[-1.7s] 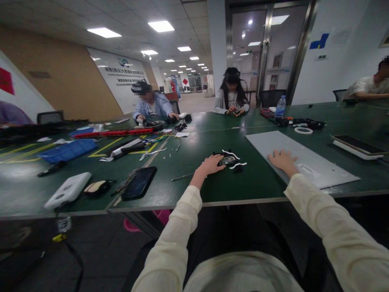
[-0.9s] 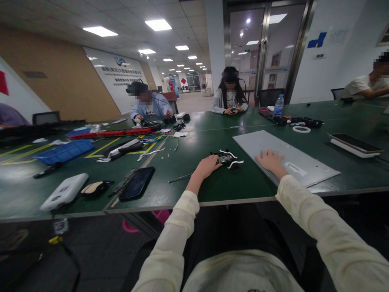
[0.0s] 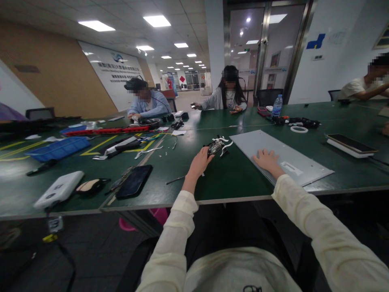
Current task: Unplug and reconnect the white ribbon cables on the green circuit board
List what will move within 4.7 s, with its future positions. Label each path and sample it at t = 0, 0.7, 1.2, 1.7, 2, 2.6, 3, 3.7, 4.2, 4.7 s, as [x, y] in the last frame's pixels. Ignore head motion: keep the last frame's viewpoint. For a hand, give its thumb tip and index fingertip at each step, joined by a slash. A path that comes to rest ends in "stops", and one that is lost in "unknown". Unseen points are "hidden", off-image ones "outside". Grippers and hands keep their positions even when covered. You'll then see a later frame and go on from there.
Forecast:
green circuit board in black frame with cables: [215, 148] [208, 138] [214, 140] [214, 141] [218, 152] [228, 165] stops
gray metal display panel: [280, 158] [269, 159] [252, 162] [232, 170] [227, 171] stops
left hand: [213, 156]/[211, 150] [207, 150]/[202, 139] [210, 151]/[208, 140] [209, 153]/[208, 140] [213, 162]/[213, 152] [224, 171]/[225, 163] [213, 168]/[209, 153] [193, 169]/[188, 161] [189, 169]/[183, 160] [189, 172]/[183, 163]
right hand: [254, 156]/[260, 152] [247, 159]/[252, 153] [235, 168]/[234, 158] [232, 185]/[222, 175] [245, 169]/[243, 160] [250, 166]/[249, 157] [250, 166]/[249, 157] [248, 163]/[246, 155] stops

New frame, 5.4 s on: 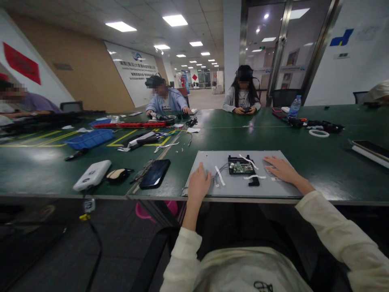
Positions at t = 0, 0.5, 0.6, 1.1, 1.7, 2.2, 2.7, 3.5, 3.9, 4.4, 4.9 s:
left hand: [209, 173]/[203, 163] [194, 170]/[191, 162] [179, 171]/[175, 163] [226, 163]/[229, 157] [245, 160]/[246, 159] [246, 160]/[245, 157] [252, 177]/[255, 172] [254, 187]/[254, 174] [252, 187]/[253, 175] [217, 169]/[216, 163] [216, 168]/[218, 168]
right hand: [267, 168]/[263, 160] [271, 167]/[266, 163] [272, 167]/[266, 164] [263, 171]/[256, 163] [259, 175]/[254, 167] [262, 174]/[258, 174] [264, 177]/[257, 169] [260, 189]/[256, 177] stops

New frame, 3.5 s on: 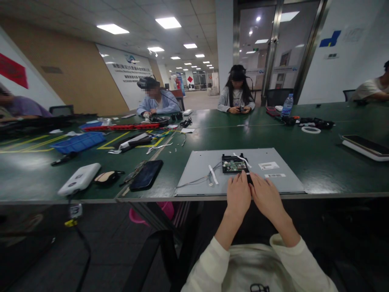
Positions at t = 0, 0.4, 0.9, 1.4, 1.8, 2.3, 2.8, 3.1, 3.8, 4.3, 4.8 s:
left hand: [246, 184]/[247, 172] [245, 184]/[246, 173] [210, 168]/[208, 162] [209, 168]/[210, 168] [209, 166]/[212, 164] [208, 159]/[210, 159] [209, 168]/[208, 162] [208, 169]/[208, 163] [207, 167]/[205, 160] [211, 172]/[213, 170] [212, 174]/[213, 167]
right hand: [252, 186]/[248, 175] [252, 186]/[249, 175] [252, 186]/[249, 174] [252, 186]/[250, 174] [252, 186]/[250, 174] [252, 186]/[250, 173] [245, 186]/[238, 172] [215, 192]/[211, 180] [213, 198]/[209, 183] [215, 198]/[209, 186] [213, 203]/[208, 186]

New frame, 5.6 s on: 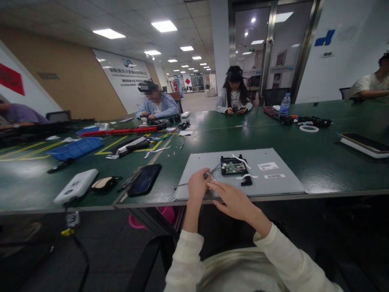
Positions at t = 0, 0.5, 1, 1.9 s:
gray metal display panel: [236, 174] [236, 174] [236, 174] [243, 167]
left hand: [210, 176]/[210, 170] [170, 175]/[151, 166] [153, 181]/[124, 178] [192, 182]/[181, 170]
right hand: [216, 202]/[208, 186] [217, 200]/[207, 185] [216, 198]/[206, 184] [252, 187]/[252, 165]

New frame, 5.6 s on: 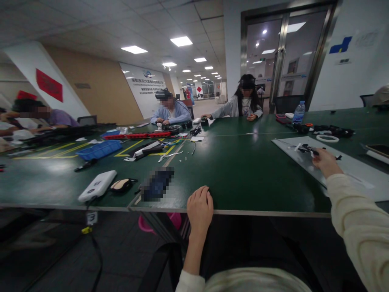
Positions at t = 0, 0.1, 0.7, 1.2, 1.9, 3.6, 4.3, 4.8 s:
green circuit board in black frame with cables: hidden hidden [300, 132] [246, 165] [242, 173] stops
loose white ribbon strip: [297, 147] [297, 147] [297, 147] [297, 147] [297, 147] [293, 144] [242, 145] [223, 174]
left hand: [208, 194]/[210, 188] [208, 194]/[210, 188] [208, 193]/[210, 188] [208, 194]/[209, 188] [219, 186]/[222, 178] [241, 168]/[241, 165] [240, 168]/[241, 165] unknown

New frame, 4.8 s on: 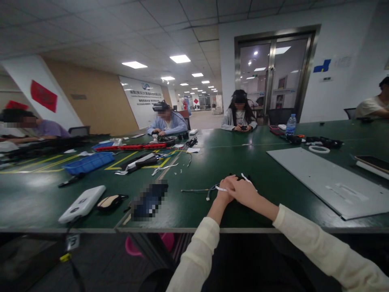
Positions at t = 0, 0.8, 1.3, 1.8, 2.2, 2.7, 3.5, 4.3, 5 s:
green circuit board in black frame with cables: [241, 186] [241, 187] [241, 187] [239, 183] [230, 171] [237, 170] [250, 183] stops
gray metal display panel: [324, 178] [328, 177] [325, 177] [298, 179] [282, 182] [250, 189] [245, 190] stops
loose white ribbon strip: [221, 189] [223, 190] [222, 189] [221, 187] [209, 180] [216, 177] [234, 186] [235, 186] [242, 180]
right hand: [227, 189]/[225, 181] [290, 172]/[295, 171] [286, 173]/[290, 171] [271, 183]/[272, 174] [260, 196]/[256, 183] [258, 218]/[244, 204] [274, 188]/[269, 180] [274, 188]/[270, 180] [265, 190]/[259, 181]

